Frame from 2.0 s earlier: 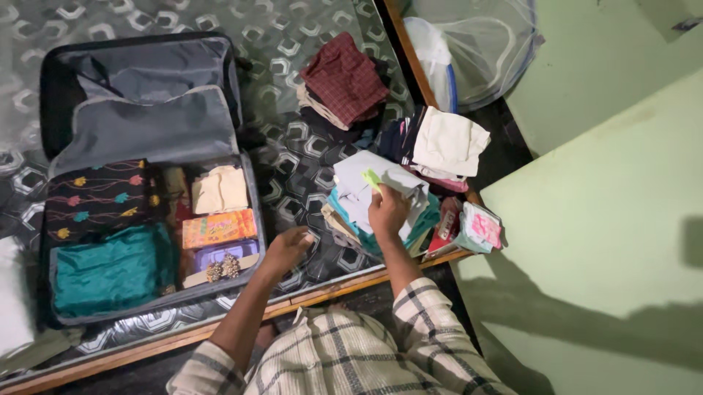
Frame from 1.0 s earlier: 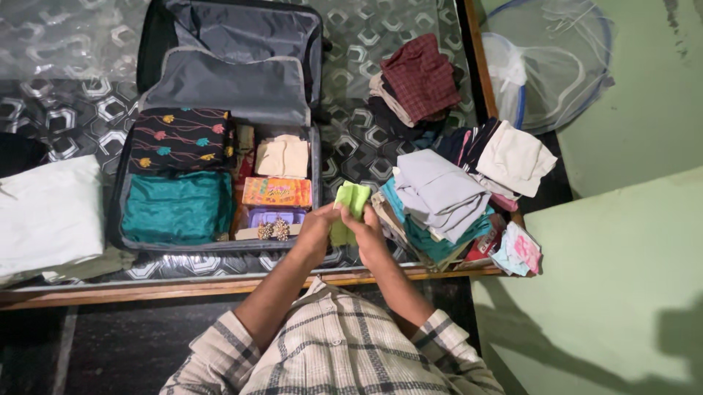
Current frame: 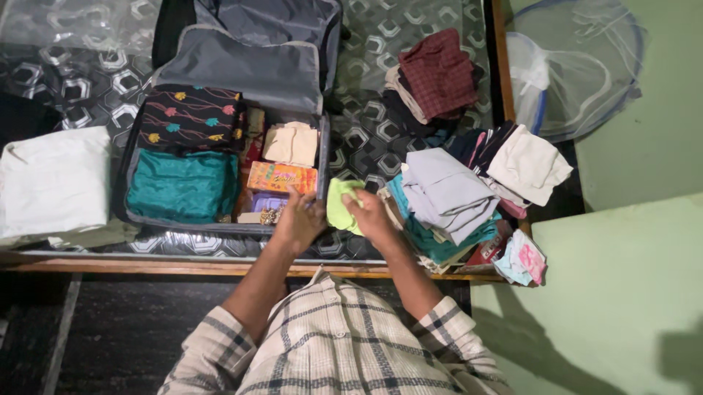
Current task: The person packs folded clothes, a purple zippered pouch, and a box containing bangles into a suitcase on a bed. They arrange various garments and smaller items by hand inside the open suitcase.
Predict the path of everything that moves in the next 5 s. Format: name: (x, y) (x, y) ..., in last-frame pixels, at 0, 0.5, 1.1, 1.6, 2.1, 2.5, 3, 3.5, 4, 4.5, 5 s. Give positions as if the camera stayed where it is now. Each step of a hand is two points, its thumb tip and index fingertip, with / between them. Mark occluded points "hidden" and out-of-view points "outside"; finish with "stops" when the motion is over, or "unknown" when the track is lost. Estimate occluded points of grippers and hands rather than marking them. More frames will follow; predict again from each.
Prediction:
lime green cloth: (343, 204) (318, 218) (320, 201) (296, 170) (291, 143) stops
left hand: (289, 188)/(318, 193) (282, 185)/(331, 190) (269, 182)/(303, 188) (280, 189)/(274, 161) (272, 160)/(275, 136) (278, 158)/(281, 136) (297, 170)/(297, 146) (295, 163)/(296, 139) (268, 223)/(268, 199) (301, 245)/(299, 230) (336, 250)/(335, 240)
right hand: (341, 196)/(336, 192) (355, 190)/(341, 190) (348, 191)/(345, 188) (319, 186)/(322, 160) (310, 162)/(312, 139) (307, 161)/(310, 139) (298, 167)/(303, 143) (305, 165)/(302, 138) (321, 210)/(330, 192) (371, 256)/(373, 252) (415, 273)/(415, 270)

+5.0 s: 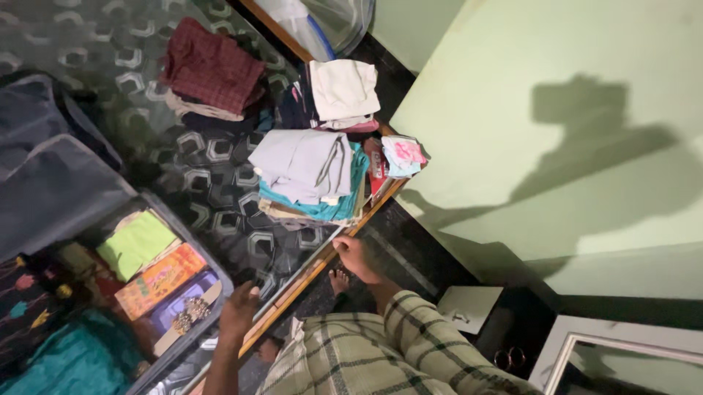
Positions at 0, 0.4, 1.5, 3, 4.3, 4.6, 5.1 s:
pink and white patterned cloth: (408, 153) (408, 153) (402, 147) (220, 255) (194, 257) (214, 254) (216, 262)
left hand: (258, 291)/(251, 283) (273, 283)/(264, 276) (274, 283)/(270, 273) (208, 249)/(227, 245) (220, 263)/(199, 238) (213, 264)/(201, 245) (232, 270)/(221, 258)
right hand: (334, 243)/(334, 240) (371, 193)/(372, 191) (404, 150)/(407, 150) (232, 238)/(233, 238) (214, 273)/(201, 246) (232, 243)/(219, 242) (236, 254)/(227, 253)

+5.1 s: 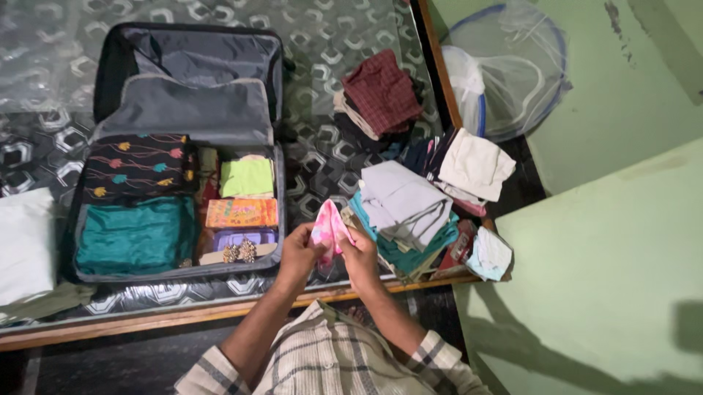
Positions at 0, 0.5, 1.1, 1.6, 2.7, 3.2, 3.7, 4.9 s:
pink and white patterned cloth: (330, 229) (325, 221) (315, 208) (324, 209) (337, 208) (323, 218) (308, 219) (264, 191)
left hand: (327, 243)/(325, 229) (293, 220)/(291, 212) (262, 178)/(266, 184) (272, 179)/(268, 188) (305, 198)/(286, 177) (315, 200)/(316, 199) (302, 232)/(300, 225) (253, 202)/(248, 186)
right hand: (339, 234)/(332, 229) (363, 213)/(359, 206) (365, 186)/(360, 185) (378, 176)/(367, 183) (344, 194)/(338, 192) (342, 214)/(340, 188) (319, 196)/(322, 199) (281, 181)/(284, 179)

